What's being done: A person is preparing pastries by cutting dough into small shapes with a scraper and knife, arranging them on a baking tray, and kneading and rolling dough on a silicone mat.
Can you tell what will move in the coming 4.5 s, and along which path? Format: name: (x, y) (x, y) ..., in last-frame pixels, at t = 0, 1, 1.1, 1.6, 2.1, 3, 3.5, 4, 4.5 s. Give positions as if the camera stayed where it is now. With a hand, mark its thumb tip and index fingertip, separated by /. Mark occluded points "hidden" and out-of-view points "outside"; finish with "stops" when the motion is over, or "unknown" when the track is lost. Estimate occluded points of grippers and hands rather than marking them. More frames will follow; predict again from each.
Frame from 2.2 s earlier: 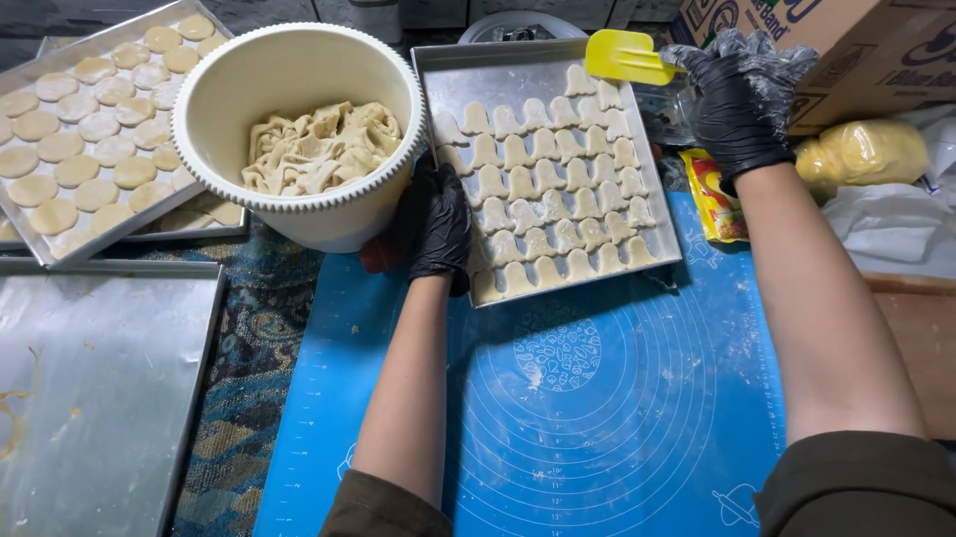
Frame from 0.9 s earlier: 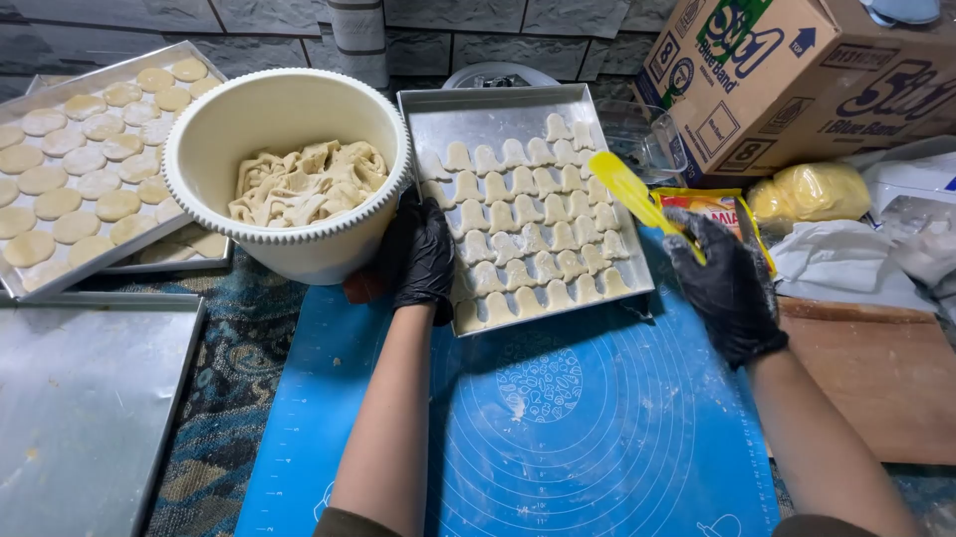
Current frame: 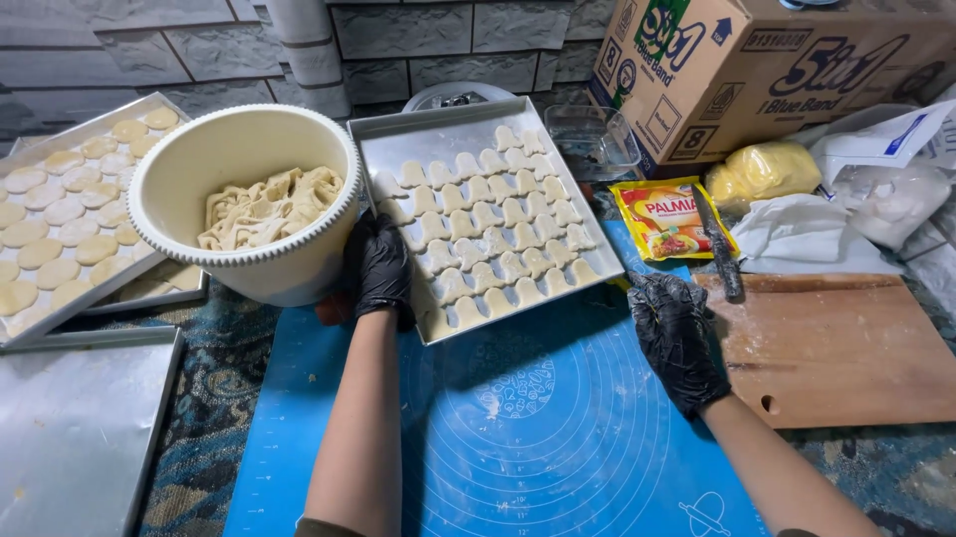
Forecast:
metal tray of bell-shaped pastries: (484, 215) (668, 263) (711, 302) (906, 364) (856, 341) stops
left hand: (379, 213)/(377, 217) (458, 212)/(446, 214) (452, 223)/(446, 231) (454, 234)/(444, 227) (449, 219)/(440, 214) (330, 237)/(319, 176) (325, 226)/(321, 198) (320, 197)/(322, 181) (335, 228)/(331, 200)
right hand: (618, 298)/(639, 276) (801, 288)/(775, 272) (858, 345)/(824, 315) outside unknown

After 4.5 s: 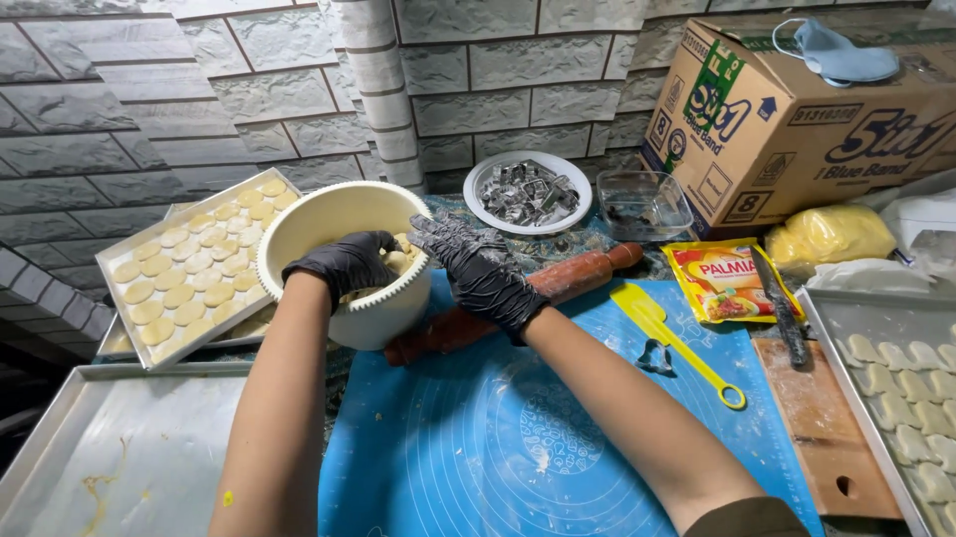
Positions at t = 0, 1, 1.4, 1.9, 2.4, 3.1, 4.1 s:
ragged stringy lump of dough: hidden (334, 190) (308, 227) (318, 231) (325, 224) (309, 231) (294, 216)
left hand: (401, 276)/(399, 252) (332, 173)/(326, 162) (275, 177)/(275, 222) (274, 191)/(272, 224) (278, 206)/(277, 225) (279, 213)/(280, 215) (284, 193)/(261, 196)
right hand: (419, 260)/(416, 233) (397, 280)/(418, 233) (386, 280)/(403, 228) (379, 261)/(389, 194) (363, 270)/(367, 225) (382, 227)/(396, 190) (391, 214)/(407, 200)

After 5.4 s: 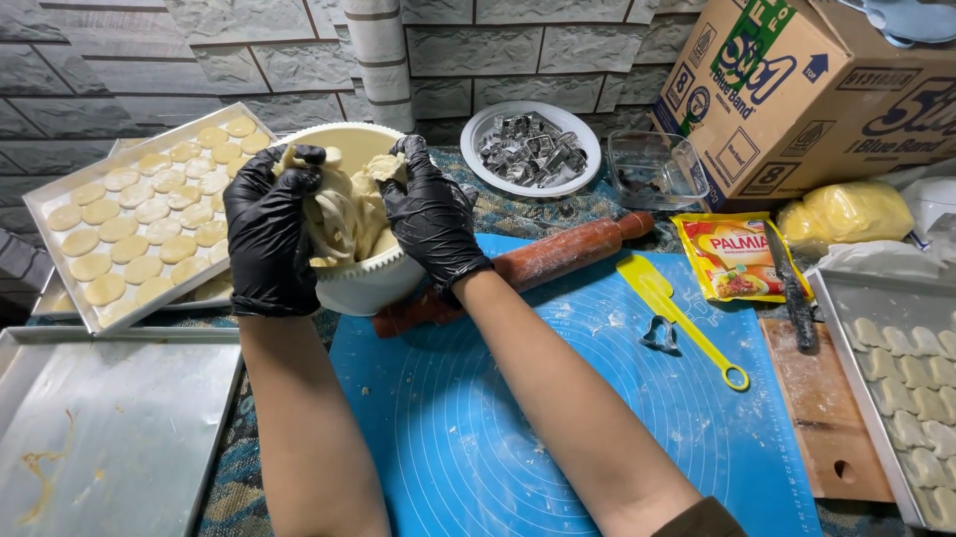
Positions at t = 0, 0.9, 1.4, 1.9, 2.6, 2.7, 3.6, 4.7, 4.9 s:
ragged stringy lump of dough: (317, 186) (350, 218) (353, 214) (323, 190) (266, 169) (251, 167) (266, 195) (406, 364) (406, 364)
left hand: (342, 176)/(344, 160) (380, 236)/(345, 200) (373, 217)/(362, 205) (342, 163)/(336, 156) (250, 154)/(236, 143) (220, 158)/(222, 154) (205, 199)/(216, 153) (386, 224)/(375, 204) (387, 228)/(366, 184)
right hand: (386, 178)/(397, 156) (385, 149)/(415, 138) (385, 150)/(411, 142) (382, 164)/(406, 148) (375, 212)/(370, 179) (388, 204)/(379, 177) (404, 198)/(392, 162) (398, 200)/(385, 173) (394, 200)/(387, 168)

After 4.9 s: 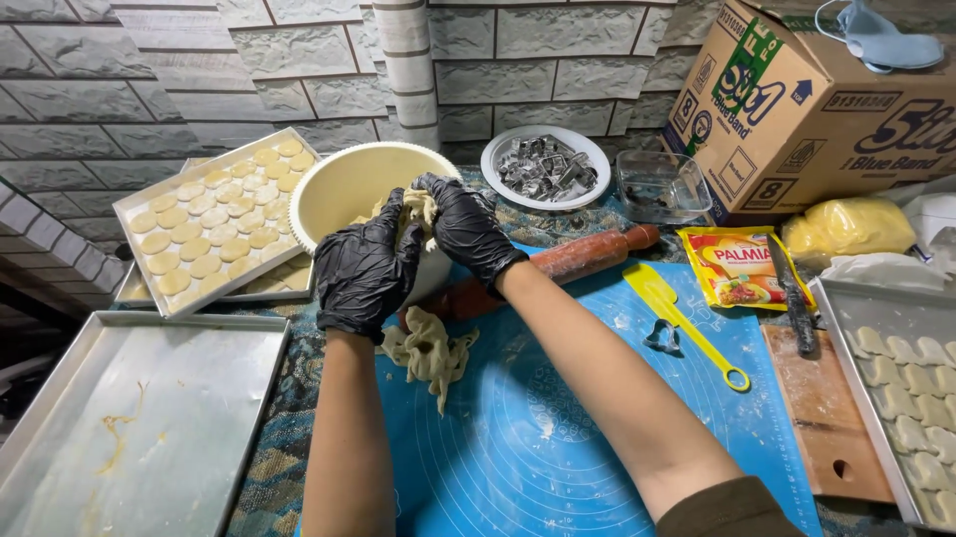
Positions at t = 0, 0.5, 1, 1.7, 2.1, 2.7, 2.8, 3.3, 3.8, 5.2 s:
black-handled knife: (792, 295) (792, 295) (792, 295) (792, 295) (792, 295) (792, 295) (792, 295) (792, 295) (787, 264) (436, 232)
compact lump of dough: (417, 212) (407, 182) (435, 157) (419, 163) (405, 182) (395, 173) (398, 180) (363, 164) (357, 164) (364, 175)
left hand: (414, 228)/(397, 191) (433, 229)/(407, 188) (431, 220)/(417, 201) (407, 207)/(394, 194) (407, 189)/(382, 191) (419, 207)/(390, 179) (417, 201)/(388, 173) (399, 181)/(361, 185) (390, 178)/(358, 182) (401, 192)/(365, 186)
right hand: (420, 208)/(415, 180) (421, 169)/(408, 155) (436, 142)/(448, 128) (436, 149)/(439, 118) (401, 196)/(414, 158) (442, 185)/(431, 151) (476, 194)/(459, 175) (748, 328)/(747, 327) (788, 306)/(786, 307) (451, 251)/(456, 238)

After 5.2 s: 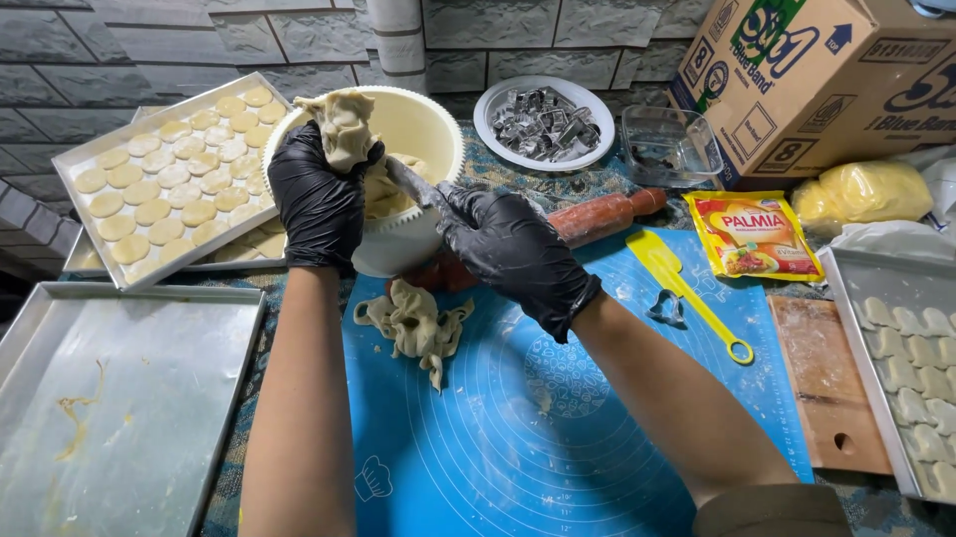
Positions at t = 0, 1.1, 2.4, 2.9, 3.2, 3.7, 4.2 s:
black-handled knife: (429, 195) (420, 145) (405, 179) (529, 181) (758, 220) (810, 290) (818, 270)
compact lump of dough: (342, 127) (326, 128) (300, 123) (284, 120) (328, 168) (511, 286) (524, 316)
left hand: (386, 148)/(344, 140) (373, 142)/(336, 138) (354, 131)/(320, 134) (336, 109)/(292, 109) (381, 181)/(352, 163) (503, 241)/(512, 252) (513, 280)/(523, 268)
right hand: (446, 218)/(451, 202) (401, 159)/(409, 177) (411, 162)/(404, 158) (571, 181)/(554, 169) (840, 257)/(813, 216) (806, 295)/(797, 297) (803, 286)/(802, 271)

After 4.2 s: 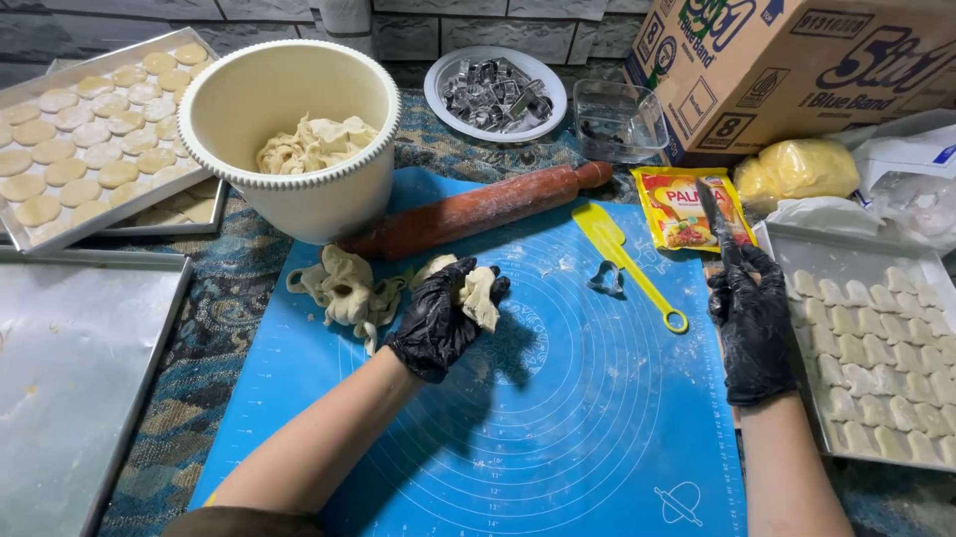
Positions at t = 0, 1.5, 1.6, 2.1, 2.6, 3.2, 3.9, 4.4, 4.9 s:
black-handled knife: (721, 233) (559, 299) (556, 304) (543, 316) (539, 313) (546, 307) (525, 319) stops
compact lump of dough: (465, 291) (507, 298) (505, 298) (510, 298) (513, 335) (506, 324) stops
left hand: (453, 254)/(464, 242) (521, 304)/(513, 281) (518, 308)/(512, 289) (514, 312)/(518, 301) (525, 347)/(519, 337) (497, 344)/(496, 305) (509, 338)/(486, 293) (504, 338)/(491, 306) (504, 343)/(490, 335)
right hand: (731, 261)/(731, 247) (581, 355)/(587, 316) (583, 359)/(581, 324) (564, 356)/(568, 320) (575, 361)/(563, 319) (578, 378)/(565, 343) (551, 371)/(552, 337) (550, 358)/(552, 367) (539, 353)/(553, 393)

